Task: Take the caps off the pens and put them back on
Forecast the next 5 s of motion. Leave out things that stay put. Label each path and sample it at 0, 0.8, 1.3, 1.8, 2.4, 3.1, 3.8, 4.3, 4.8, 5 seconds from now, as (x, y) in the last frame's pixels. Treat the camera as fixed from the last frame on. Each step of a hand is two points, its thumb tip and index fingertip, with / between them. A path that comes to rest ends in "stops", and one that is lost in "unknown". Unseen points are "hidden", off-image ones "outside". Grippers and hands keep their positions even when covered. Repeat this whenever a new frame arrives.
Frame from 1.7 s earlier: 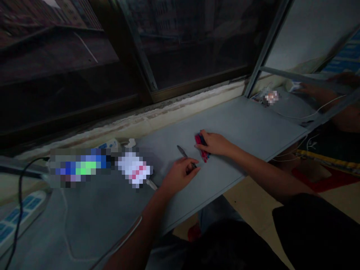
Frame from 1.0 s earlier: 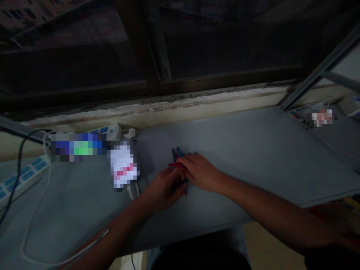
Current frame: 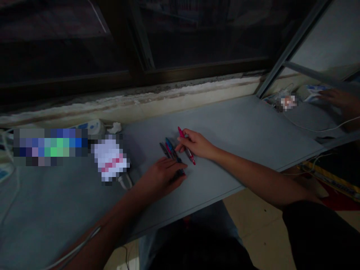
red pen with clear barrel: (187, 146) (190, 147) (184, 146) (184, 148) (181, 147) (180, 142) (187, 139) (186, 138) (182, 147) (180, 143)
left hand: (184, 177)/(188, 170) (180, 167)/(179, 161) (177, 163)/(174, 161) (172, 159)/(175, 159) (167, 155)/(167, 167) (169, 156)/(172, 157) (176, 163)/(176, 174) (176, 162)/(176, 172) (175, 160)/(175, 164) (173, 158)/(173, 162)
right hand: (176, 140)/(181, 141) (175, 135)/(186, 145) (176, 132)/(186, 145) (177, 135)/(192, 147) (184, 154)/(186, 145) (185, 139)/(188, 134) (193, 124)/(192, 118) (192, 123)/(191, 118) (184, 134)/(194, 139) (186, 137)/(186, 130)

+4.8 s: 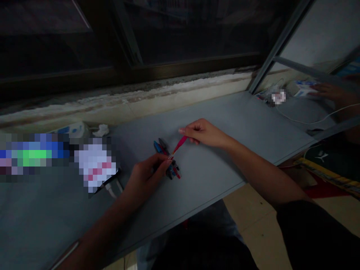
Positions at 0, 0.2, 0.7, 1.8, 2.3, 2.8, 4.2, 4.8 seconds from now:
red pen with clear barrel: (177, 148) (174, 143) (177, 144) (185, 156) (182, 157) (182, 155) (181, 156) (201, 143)
left hand: (169, 162)/(170, 166) (167, 159)/(168, 164) (165, 158)/(166, 162) (180, 180)/(188, 173) (185, 185)/(188, 180) (184, 184)/(186, 181) (184, 181)/(184, 179) (168, 162)/(170, 158)
right hand: (177, 133)/(189, 139) (180, 136)/(180, 129) (181, 129)/(187, 134) (174, 134)/(187, 139) (169, 149)/(181, 150) (169, 151)/(180, 152) (168, 148)/(179, 150) (192, 135)/(201, 136)

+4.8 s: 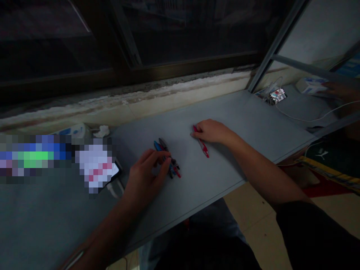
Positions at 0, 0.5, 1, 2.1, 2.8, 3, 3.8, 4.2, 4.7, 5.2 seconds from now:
red pen with clear barrel: (201, 142) (208, 147) stops
black pen with clear barrel: (169, 154) (167, 149) (170, 138) (179, 148) (178, 141) (177, 142) (183, 134) (177, 141) (178, 144) (171, 146)
left hand: (169, 161)/(171, 157) (169, 162)/(168, 161) (169, 160)/(168, 158) (168, 162)/(170, 173) (159, 152)/(160, 172) (158, 151)/(160, 169) (167, 157)/(171, 159) (166, 155)/(169, 160) (166, 157)/(168, 157) (163, 156)/(166, 157)
right hand: (192, 134)/(201, 135) (174, 159)/(174, 157) (171, 147)/(172, 134) (176, 134)/(191, 148) (181, 144)/(182, 131) (181, 133)/(187, 135) (190, 115)/(191, 107) (180, 129)/(182, 124) (181, 127)/(194, 136) (182, 136)/(187, 136)

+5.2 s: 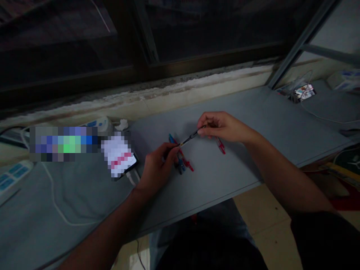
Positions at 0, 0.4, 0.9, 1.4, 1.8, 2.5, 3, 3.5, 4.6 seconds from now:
black pen with clear barrel: (188, 140) (189, 142) (192, 140) (197, 152) (199, 151) (211, 139) (209, 134) (208, 140) (212, 137)
left hand: (176, 150)/(179, 151) (177, 150)/(181, 153) (187, 162)/(190, 152) (200, 179)/(205, 176) (201, 181)/(200, 178) (216, 161)/(213, 159) (215, 158)/(216, 153) (213, 162)/(217, 158) (213, 161)/(218, 157)
right hand: (196, 132)/(200, 132) (196, 134)/(204, 138) (193, 125)/(207, 134) (185, 139)/(200, 141) (185, 141)/(202, 142) (193, 131)/(203, 132) (193, 131)/(200, 131) (195, 136)/(203, 133) (197, 131)/(208, 131)

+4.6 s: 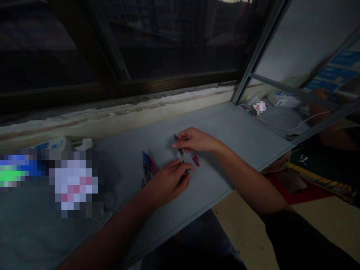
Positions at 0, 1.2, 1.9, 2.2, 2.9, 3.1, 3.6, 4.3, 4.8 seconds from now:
black pen with clear barrel: (182, 154) (189, 161) stops
red pen with clear barrel: (152, 166) (157, 161) (164, 156) (164, 156) (161, 155) (159, 160) (162, 161) (164, 151) (162, 160)
left hand: (188, 176)/(193, 172) (158, 174)/(153, 182) (159, 173)/(156, 165) (151, 170)/(155, 165) (148, 164)/(152, 167) (145, 169)/(150, 171) (154, 175)/(156, 174) stops
right hand: (169, 148)/(182, 147) (157, 166)/(174, 169) (161, 139)/(177, 154) (160, 142)/(181, 153) (165, 154)/(168, 145) (163, 149)/(176, 154) (166, 151)/(169, 147) (172, 130)/(173, 127) (165, 148)/(171, 148)

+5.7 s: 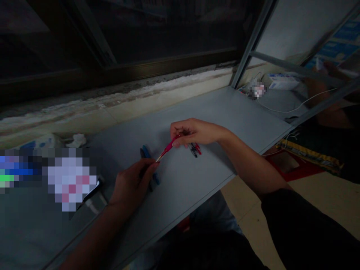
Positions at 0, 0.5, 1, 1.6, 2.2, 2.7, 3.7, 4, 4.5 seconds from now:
red pen with clear barrel: (165, 152) (166, 151) (172, 158) (170, 159) (170, 158) (171, 157) (178, 148) (185, 146) (176, 133)
blue pen: (151, 165) (151, 165) (151, 165) (151, 165) (151, 165) (151, 165) (151, 165) (147, 158) (155, 152)
left hand: (156, 165)/(157, 165) (164, 171)/(164, 159) (174, 184)/(179, 183) (174, 186)/(181, 182) (174, 186)/(182, 183) (173, 187)/(181, 185) (165, 172)/(160, 171) (159, 169)/(148, 176) (155, 170)/(152, 174)
right hand: (170, 146)/(178, 144) (164, 135)/(182, 139) (161, 141)/(175, 144) (158, 145)/(172, 147) (157, 147)/(172, 148) (157, 148)/(172, 150) (164, 139)/(177, 142) (172, 134)/(180, 134) (157, 157)/(181, 154)

